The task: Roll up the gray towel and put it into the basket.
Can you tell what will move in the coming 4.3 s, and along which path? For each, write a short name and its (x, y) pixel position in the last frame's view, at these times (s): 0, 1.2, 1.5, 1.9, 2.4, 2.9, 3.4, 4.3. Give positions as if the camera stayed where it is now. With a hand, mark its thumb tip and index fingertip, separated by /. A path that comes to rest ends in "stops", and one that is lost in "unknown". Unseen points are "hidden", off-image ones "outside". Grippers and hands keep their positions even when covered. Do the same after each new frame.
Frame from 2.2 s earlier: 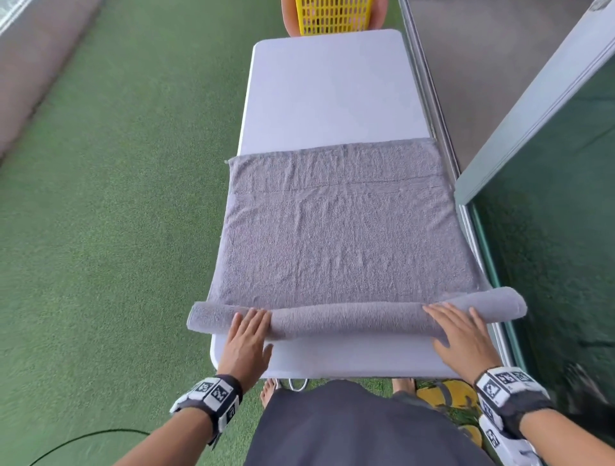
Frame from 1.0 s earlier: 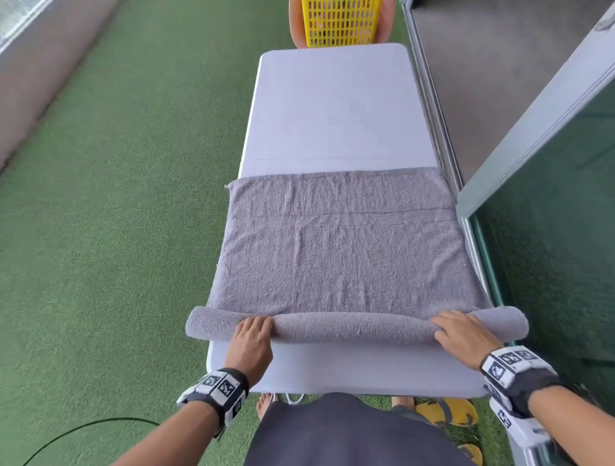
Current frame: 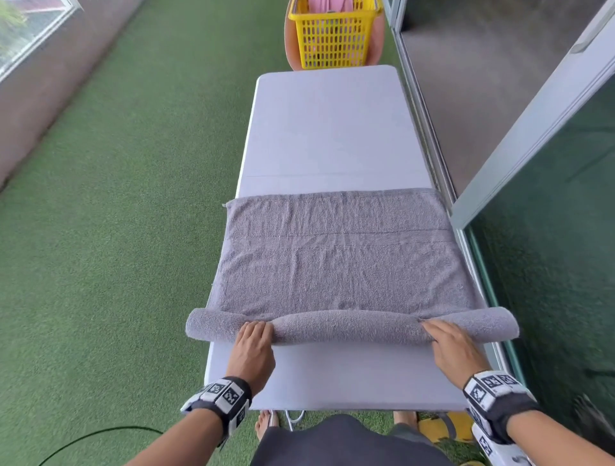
gray towel: (344, 277) (345, 290) (346, 301) (345, 299) (345, 295) (344, 295) (347, 304) (337, 271)
left hand: (262, 349)/(272, 338) (267, 343)/(274, 338) (263, 336)/(271, 335) (279, 345)/(273, 334) (264, 317)/(264, 299) (272, 323)/(259, 296) (267, 335)/(264, 301) (292, 336)/(288, 339)
right hand: (437, 341)/(424, 322) (428, 340)/(418, 320) (430, 341)/(418, 329) (418, 365)/(426, 332) (416, 311)/(410, 288) (412, 316)/(418, 286) (414, 334)/(415, 298) (352, 339)/(367, 350)

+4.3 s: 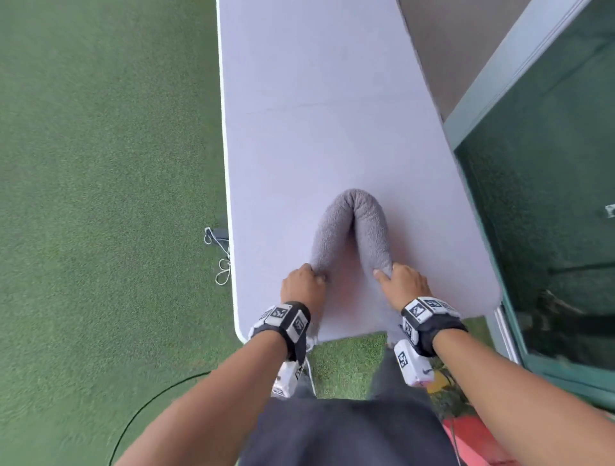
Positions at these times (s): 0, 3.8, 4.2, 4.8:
gray towel: (354, 207) outside outside outside
right hand: (376, 271)/(389, 278) outside outside outside

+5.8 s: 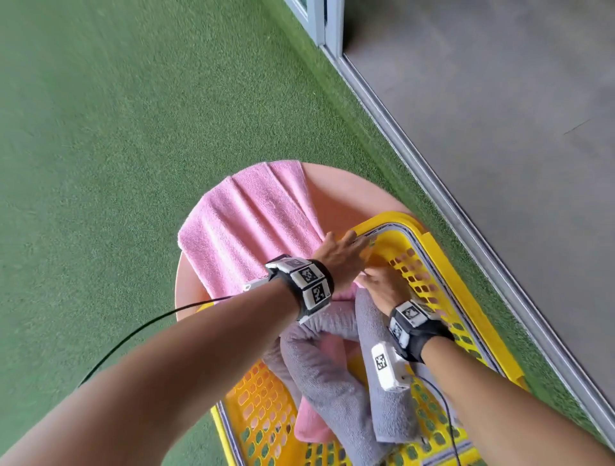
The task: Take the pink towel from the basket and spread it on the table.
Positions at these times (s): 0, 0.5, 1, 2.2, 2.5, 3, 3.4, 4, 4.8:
gray towel: (382, 356) (359, 411) (359, 411) hidden hidden hidden hidden hidden hidden
large pink towel: (255, 226) (245, 280) outside outside outside outside outside outside outside
left hand: (353, 269)/(361, 261) (194, 187)/(213, 198) unknown
right hand: (356, 272)/(367, 290) (264, 236)/(266, 251) unknown

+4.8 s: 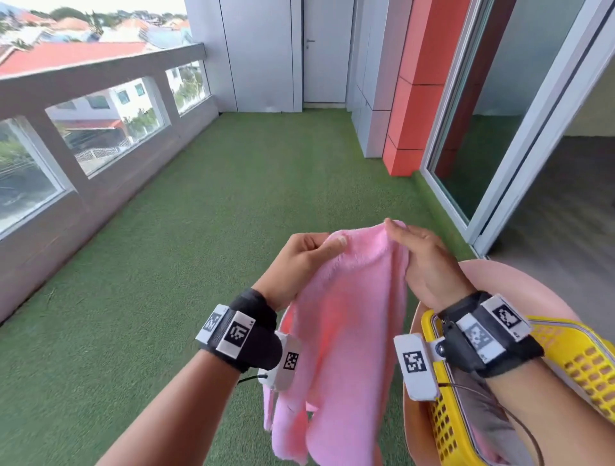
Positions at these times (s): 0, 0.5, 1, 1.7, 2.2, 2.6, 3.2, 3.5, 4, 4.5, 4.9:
large pink towel: (346, 341) (344, 345) (352, 343) (355, 331) (345, 336) (361, 345) (362, 340) (366, 341) (353, 337) (424, 333) outside
left hand: (353, 239)/(339, 268) (351, 253)/(350, 263) (354, 252)/(355, 258) (331, 229)/(330, 248) (389, 244)/(359, 259) (357, 234)/(342, 258) (371, 257)/(347, 285) (370, 262)/(342, 288) (361, 245)/(333, 275) (419, 255)/(391, 277) outside
right hand: (381, 224)/(369, 238) (360, 249)/(351, 260) (373, 244)/(366, 251) (402, 236)/(398, 244) (381, 228)/(369, 226) (359, 257)/(383, 279) (415, 218)/(407, 235) (405, 227)/(404, 244) (363, 270)/(365, 272) (483, 244)/(486, 261) outside

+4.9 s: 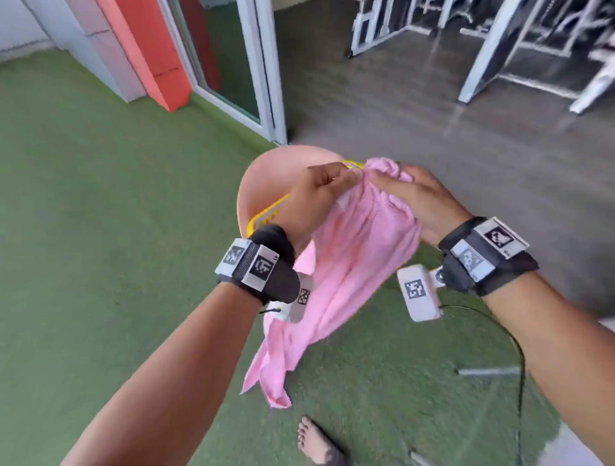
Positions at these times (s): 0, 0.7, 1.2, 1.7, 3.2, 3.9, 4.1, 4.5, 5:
large pink towel: (346, 264) (494, 260) (516, 342) outside outside outside outside outside outside
left hand: (357, 176)/(349, 196) (569, 215)/(535, 237) (500, 379)/(503, 401) outside outside unknown
right hand: (364, 170)/(364, 176) outside outside/(611, 255) outside outside unknown

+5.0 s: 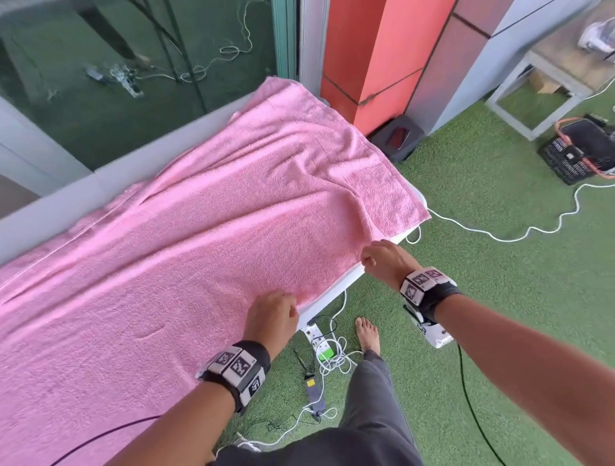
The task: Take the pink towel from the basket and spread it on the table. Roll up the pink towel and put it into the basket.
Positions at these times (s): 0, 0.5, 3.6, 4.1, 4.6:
large pink towel: (178, 264) (174, 280) outside stops
left hand: (296, 306)/(296, 311) (308, 321)/(307, 322) unknown

